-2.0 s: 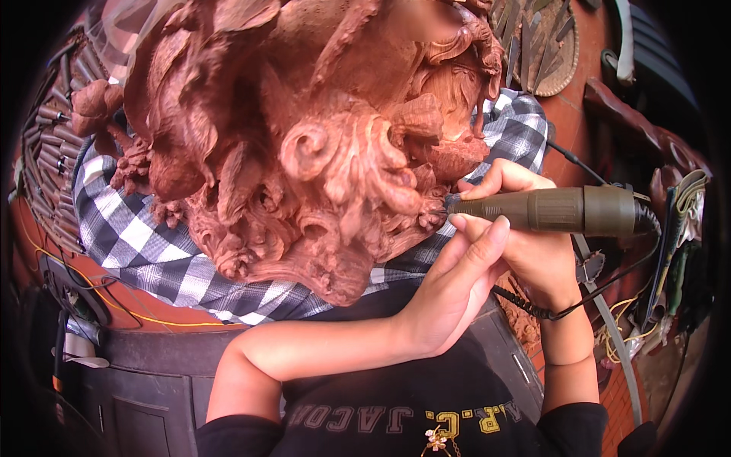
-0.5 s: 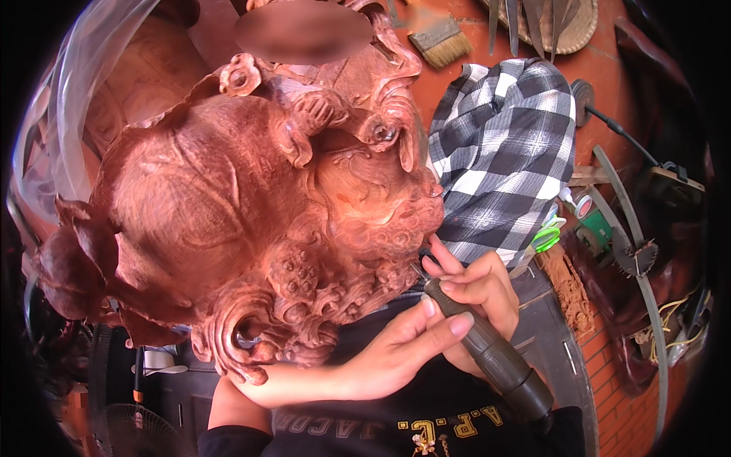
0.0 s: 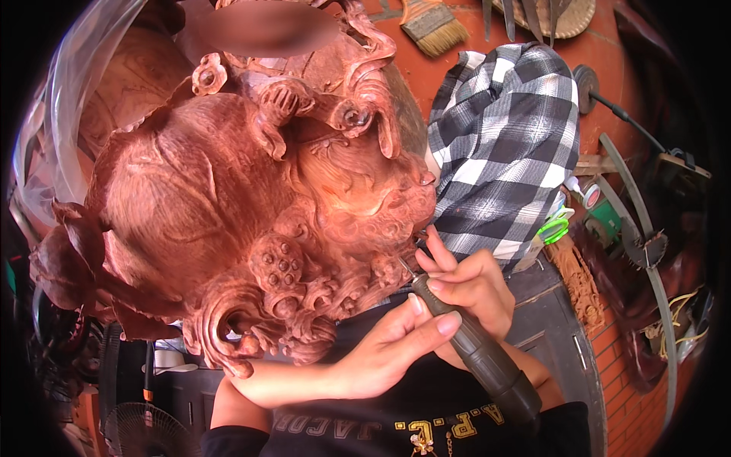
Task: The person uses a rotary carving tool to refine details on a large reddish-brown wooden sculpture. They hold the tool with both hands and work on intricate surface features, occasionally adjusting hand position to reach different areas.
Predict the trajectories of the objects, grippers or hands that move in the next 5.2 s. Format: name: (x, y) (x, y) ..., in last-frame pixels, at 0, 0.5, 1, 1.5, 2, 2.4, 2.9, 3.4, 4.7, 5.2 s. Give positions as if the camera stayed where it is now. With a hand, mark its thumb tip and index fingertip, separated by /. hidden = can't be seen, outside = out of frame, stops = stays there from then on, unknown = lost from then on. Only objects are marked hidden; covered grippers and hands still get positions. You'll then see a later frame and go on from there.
olive-green rotary carving tool: (477, 345) (493, 339) (493, 337) (489, 341) (494, 341) (496, 336) (502, 334) (497, 335) (460, 330) (456, 339)
left hand: (442, 324)/(464, 305) (452, 310)/(472, 290) (447, 312)/(469, 295) (444, 323)/(466, 302) (447, 315)/(469, 297) (447, 316)/(473, 295) (454, 311)/(476, 290) (448, 319)/(483, 304) (425, 293)/(444, 266) (422, 301)/(439, 266)
right hand: (413, 288)/(428, 285) (424, 285)/(443, 274) (420, 287)/(439, 275) (412, 298)/(429, 281) (421, 287)/(440, 276) (421, 293)/(437, 277) (423, 285)/(443, 273) (415, 300)/(439, 280) (406, 283)/(426, 275) (400, 292)/(417, 283)

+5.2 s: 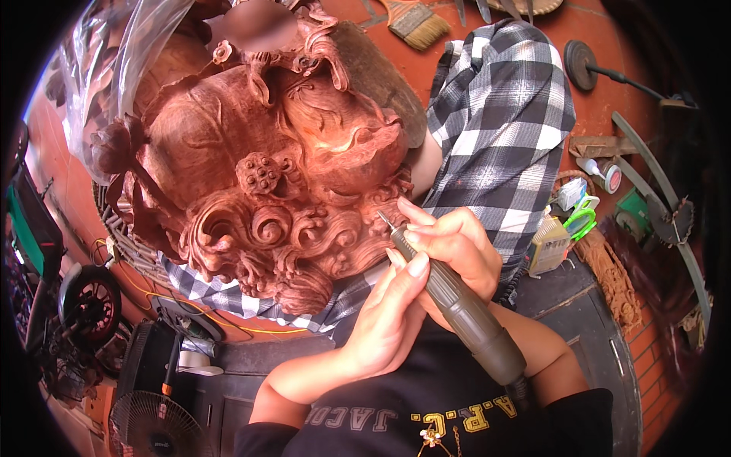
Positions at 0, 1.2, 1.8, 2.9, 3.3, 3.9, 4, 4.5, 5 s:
olive-green rotary carving tool: (459, 306) (517, 279) (501, 292) (501, 284) (509, 278) (500, 284) (507, 273) (512, 257) (504, 158)
left hand: (415, 254)/(443, 236) (475, 250)/(503, 238) (452, 257)/(486, 246) (453, 265)/(479, 251) (461, 253)/(485, 236) (445, 265)/(479, 255) (454, 258)/(482, 246) (459, 247)/(485, 244) (487, 188)/(501, 165)
right hand: (396, 251)/(409, 238) (443, 241)/(463, 228) (424, 239)/(443, 229) (416, 251)/(440, 240) (425, 240)/(444, 228) (414, 252)/(439, 241) (419, 246)/(442, 239) (423, 244)/(441, 232) (447, 193)/(452, 168)

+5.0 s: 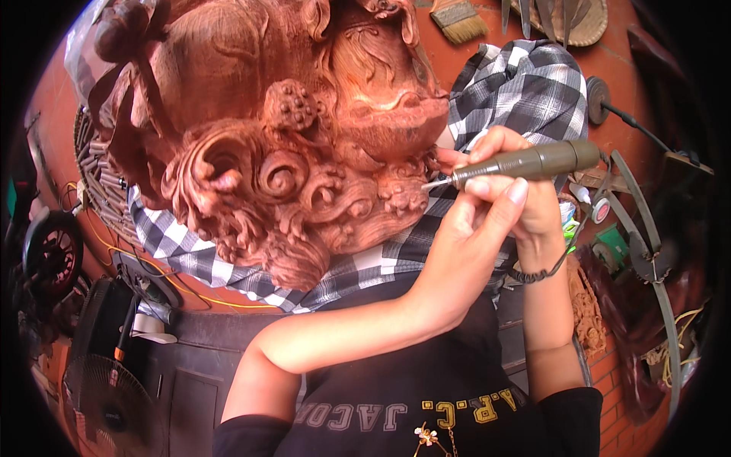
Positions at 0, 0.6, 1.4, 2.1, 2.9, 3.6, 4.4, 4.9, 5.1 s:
olive-green rotary carving tool: (528, 162) (518, 164) (539, 240) (523, 274) (533, 266) (535, 261) (538, 260) (528, 325) (503, 333)
left hand: (510, 186)/(519, 169) (494, 181)/(500, 161) (498, 226)/(511, 221) (477, 241)/(504, 237) (480, 248)/(513, 263) (475, 242)/(518, 238) (479, 236)/(523, 228) (496, 306)/(518, 272) (472, 309)/(496, 281)
right hand: (467, 183)/(474, 160) (450, 184)/(458, 161) (459, 211)/(489, 204) (441, 233)/(466, 222) (436, 237)/(470, 228) (436, 230)/(465, 223) (437, 222)/(472, 224) (461, 274)/(486, 273) (437, 291)/(463, 287)

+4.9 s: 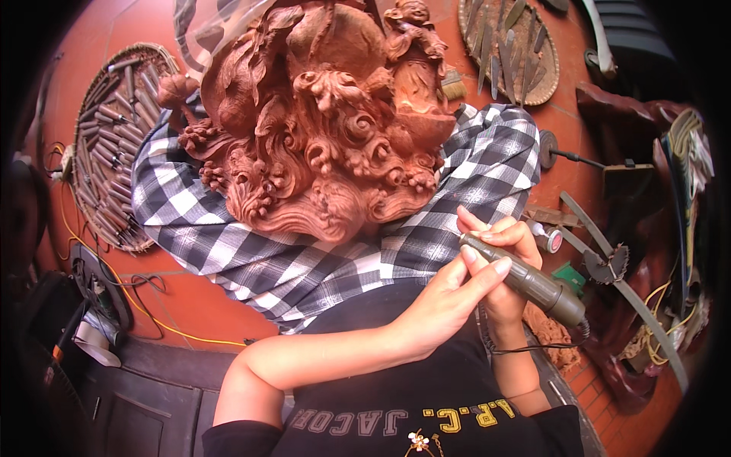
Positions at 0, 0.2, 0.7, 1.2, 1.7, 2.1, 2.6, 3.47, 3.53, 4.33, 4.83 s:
olive-green rotary carving tool: (525, 280) (505, 297) (523, 277) (478, 258) (469, 255) (479, 245) (476, 275) (519, 249) (518, 250) (540, 176) (522, 203)
left hand: (498, 261)/(504, 251) (478, 272)/(488, 262) (449, 276)/(460, 267) (450, 234)/(461, 214) (436, 216)/(461, 205) (442, 212)/(460, 198) (451, 235)/(464, 238) (422, 243)/(429, 210) (416, 233)/(424, 202) (468, 257)/(466, 240) (492, 230)/(485, 187)
right hand: (464, 246)/(485, 241) (446, 264)/(468, 255) (475, 250)/(495, 246) (420, 210)/(441, 208) (420, 204)/(436, 200) (423, 201)/(439, 196) (430, 236)/(453, 225) (485, 215)/(503, 213) (486, 214)/(503, 213) (471, 183)/(484, 172) (456, 184)/(475, 181)

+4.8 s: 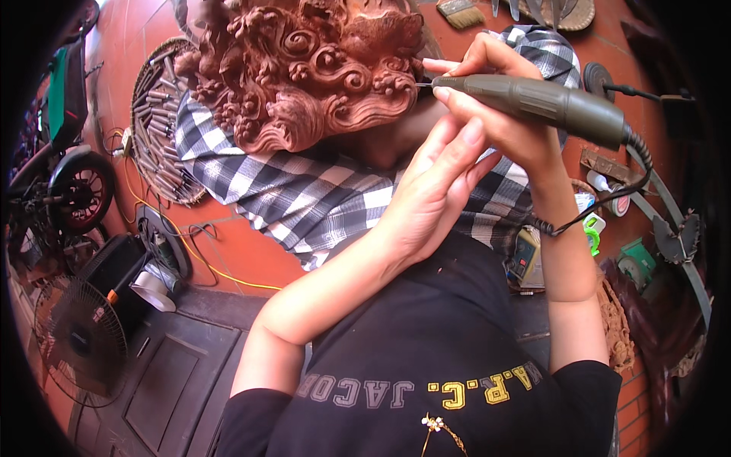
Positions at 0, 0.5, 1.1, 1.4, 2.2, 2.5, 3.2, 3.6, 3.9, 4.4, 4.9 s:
olive-green rotary carving tool: (531, 101) outside hidden hidden hidden hidden hidden hidden hidden (428, 47) (556, 72)
left hand: (475, 120)/(486, 90) (381, 64)/(363, 36) (399, 51)/(388, 28) (389, 56)/(374, 34) (398, 62)/(375, 48) (394, 65)/(375, 46) (397, 63)/(381, 46) (393, 65)/(380, 48) (387, 71)/(375, 50) (396, 63)/(381, 35) (431, 57)/(429, 34)
right hand: (444, 87)/(465, 80) (386, 42)/(378, 21) outside outside outside outside outside outside outside outside (488, 42)/(463, 16)

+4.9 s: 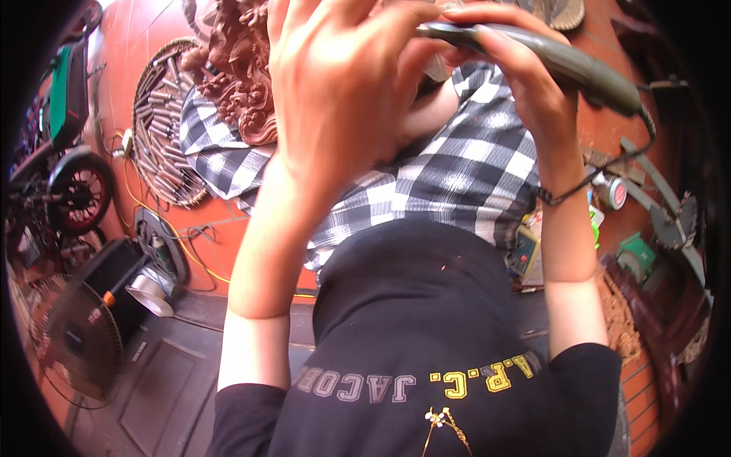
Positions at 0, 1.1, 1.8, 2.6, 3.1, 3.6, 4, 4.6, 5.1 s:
olive-green rotary carving tool: (548, 59) (497, 50) (496, 46) (492, 50) (487, 41) (484, 46) (483, 46) outside outside
left hand: (433, 45)/(432, 23) (456, 53)/(482, 47) (445, 49)/(471, 42) (468, 56)/(477, 59) (463, 50)/(476, 50) (467, 59)/(471, 61) (464, 61)/(469, 62) (400, 53)/(379, 36) (388, 42)/(370, 28)
right hand: (485, 33)/(461, 12) (434, 75)/(443, 59) (426, 67)/(437, 52) (437, 66)/(449, 50) (435, 61)/(443, 47) (440, 64)/(444, 53) (439, 67)/(443, 54) (357, 1)/(393, 13) outside

